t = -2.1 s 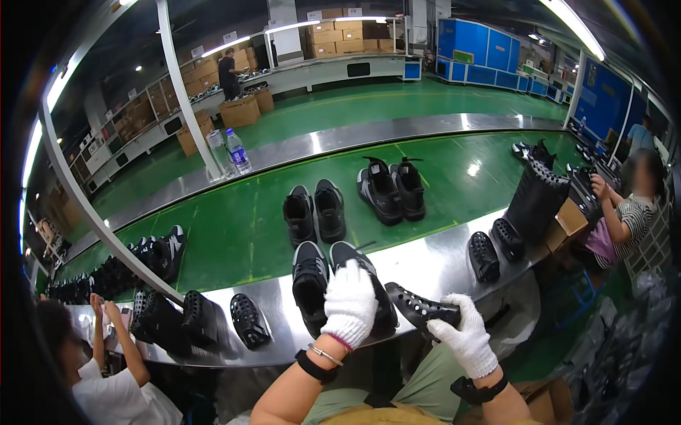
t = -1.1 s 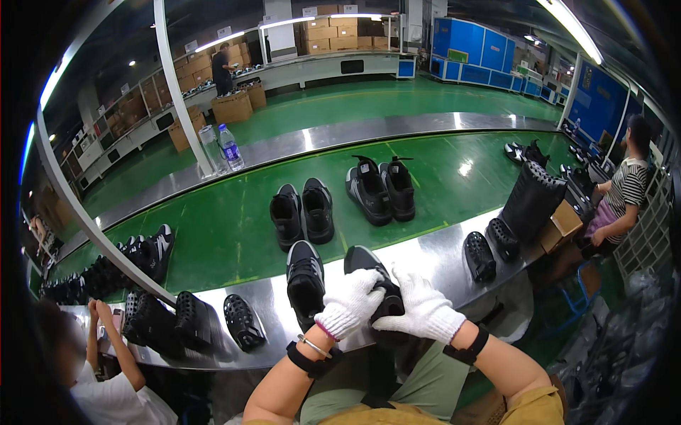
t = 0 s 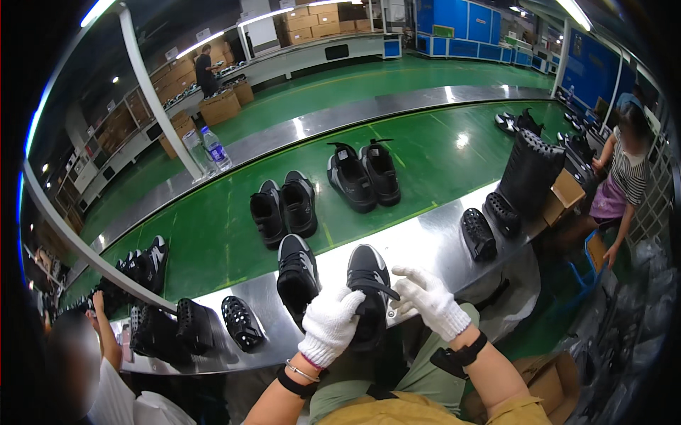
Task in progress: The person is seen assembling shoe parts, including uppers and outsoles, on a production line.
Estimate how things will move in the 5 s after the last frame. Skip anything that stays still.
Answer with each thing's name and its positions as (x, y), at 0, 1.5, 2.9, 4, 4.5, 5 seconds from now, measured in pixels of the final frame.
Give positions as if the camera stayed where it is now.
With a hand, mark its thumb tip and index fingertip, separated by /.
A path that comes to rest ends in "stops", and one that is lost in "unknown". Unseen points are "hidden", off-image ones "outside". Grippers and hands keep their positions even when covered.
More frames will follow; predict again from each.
black and grey sneaker: (297, 277) (307, 285) (289, 211) (267, 209) stops
black and grey sneaker: (367, 294) (340, 280) (320, 193) (295, 193) stops
black and grey strap sneaker: (351, 178) (351, 178) (351, 178) (357, 178) (359, 205) (360, 281)
black and grey strap sneaker: (380, 173) (380, 173) (380, 173) (368, 152) (388, 194) (406, 267)
left hand: (353, 313)/(362, 298) (314, 306)/(288, 284) (330, 328)/(318, 313) (328, 329)/(318, 316) (322, 326)/(316, 318) (337, 304)/(330, 290)
right hand: (397, 286)/(394, 274) (361, 306)/(365, 276) (303, 230)/(310, 222) (383, 193)/(381, 170) (364, 216)/(376, 213) (434, 280)/(434, 269)

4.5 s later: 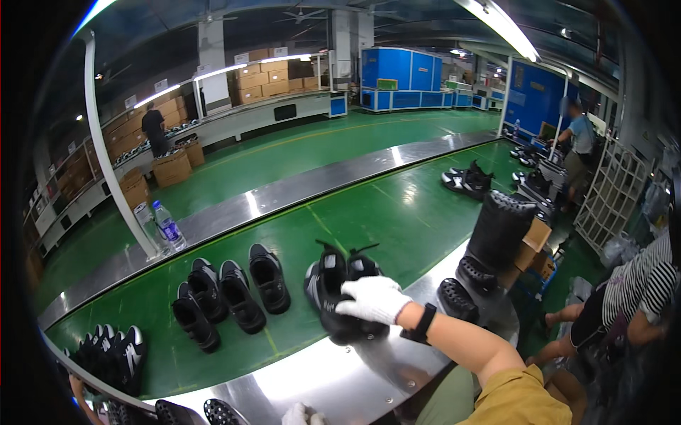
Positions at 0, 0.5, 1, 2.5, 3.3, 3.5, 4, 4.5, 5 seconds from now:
black and grey strap sneaker: (332, 294) (345, 368) (346, 364) (331, 365) stops
black and grey strap sneaker: (366, 285) (395, 354) (395, 354) (395, 354) (390, 354) (387, 355) (387, 350) (388, 362) (386, 369)
black perforated shoe insert: (458, 300) (458, 300) (452, 298) (375, 409) (410, 356) (393, 349) hidden hidden hidden
left hand: (315, 416)/(308, 410) (327, 396)/(316, 382) (393, 398)/(390, 386) (371, 402)/(352, 361) (379, 335)/(371, 318) (376, 336)/(377, 319) (383, 342)/(386, 324) (389, 381)/(378, 367) (374, 387)/(384, 376)
right hand: (341, 307)/(351, 300) (426, 360)/(424, 350) (459, 306)/(452, 295) outside/(407, 419) (419, 363)/(420, 346) (401, 347)/(405, 329) (391, 354)/(397, 330) (394, 391)/(398, 366) (416, 368)/(404, 359)

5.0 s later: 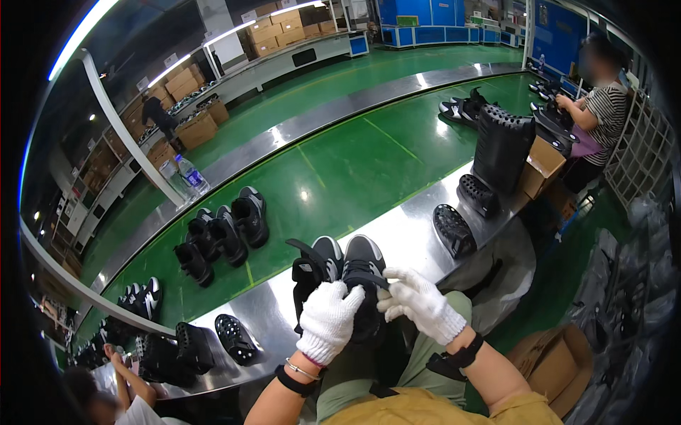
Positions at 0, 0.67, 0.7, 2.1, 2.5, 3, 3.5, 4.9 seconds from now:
black and grey strap sneaker: (365, 287) (367, 286) (366, 286) (350, 276) stops
left hand: (350, 303)/(359, 292) (346, 296)/(347, 279) (347, 295)/(346, 278) (200, 342)/(189, 326) outside outside outside (252, 385)/(248, 380)
right hand: (391, 287)/(386, 278) (382, 301)/(383, 300) (382, 303)/(384, 301) (374, 339)/(361, 328) (404, 346)/(399, 338) (396, 353)/(391, 348) (387, 352)/(383, 345) (406, 366)/(402, 362)

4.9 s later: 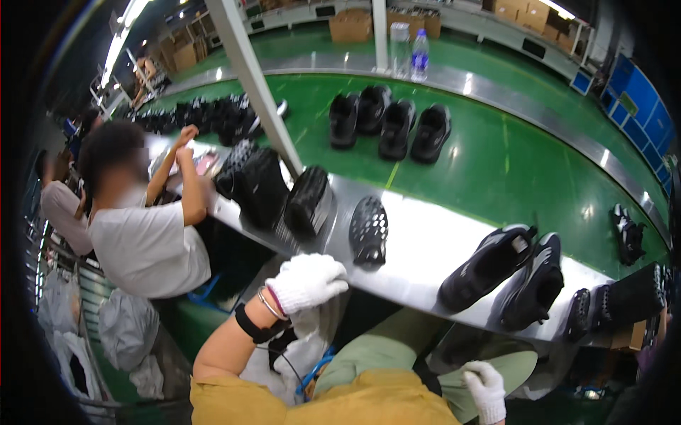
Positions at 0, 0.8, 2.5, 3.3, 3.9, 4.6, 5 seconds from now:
left hand: (344, 287)/(340, 277) (267, 352)/(266, 350) (253, 329)/(255, 324) (355, 312)/(358, 309) (361, 342)/(363, 340) (358, 336)/(359, 335) (411, 351)/(423, 345)
right hand: (467, 376)/(466, 370) (513, 413)/(513, 410) outside outside outside outside outside

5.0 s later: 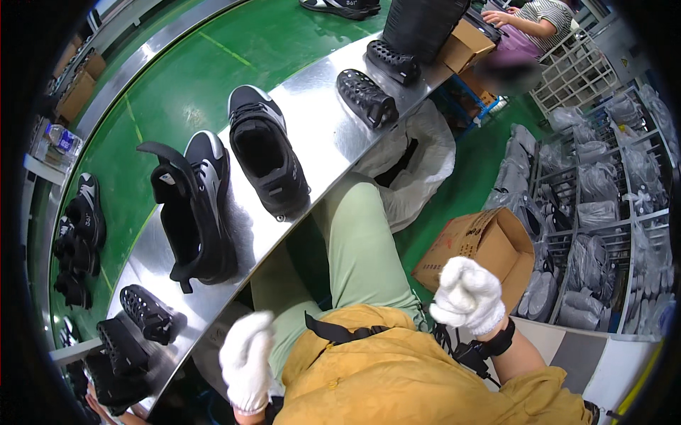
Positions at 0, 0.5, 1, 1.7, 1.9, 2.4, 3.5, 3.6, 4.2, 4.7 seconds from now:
black cable: (438, 324) (440, 350) (403, 299) (407, 293) (405, 298) (396, 305) (395, 312) (396, 313) (395, 306) (392, 308)
left hand: (268, 340)/(267, 324) (402, 340)/(406, 318) (396, 317)/(392, 326) (390, 325)/(395, 323) (387, 320)/(389, 322) (392, 324)/(389, 309) (392, 331)/(394, 316) (391, 331)/(395, 318) (377, 312)/(380, 315) (382, 317)/(383, 311)
right hand: (474, 276)/(452, 286) (431, 300)/(401, 309) (405, 320)/(401, 280) (410, 306)/(405, 278) (403, 312)/(403, 283) (403, 301)/(397, 288) (401, 300)/(395, 294) (402, 300)/(395, 294) (403, 305)/(393, 303) (390, 319)/(387, 317)

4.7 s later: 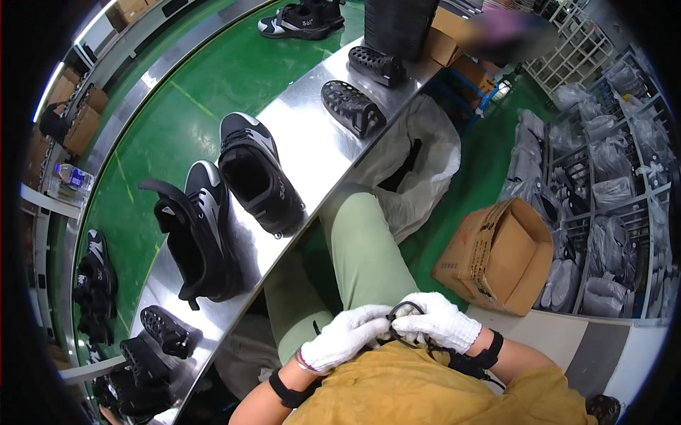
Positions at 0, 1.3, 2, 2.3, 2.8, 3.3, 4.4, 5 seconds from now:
left hand: (387, 324)/(390, 317) (389, 317)/(391, 310) (381, 315)/(383, 313) (384, 318)/(386, 321) (381, 314)/(382, 317) (271, 327)/(274, 312) (184, 350)/(155, 350) (208, 355)/(176, 345)
right hand: (395, 325)/(394, 323) (407, 297)/(398, 301) (397, 298)/(396, 317) (401, 298)/(398, 316) (398, 290)/(395, 296) (488, 277)/(485, 285) (224, 277)/(204, 266) (188, 342)/(173, 335)

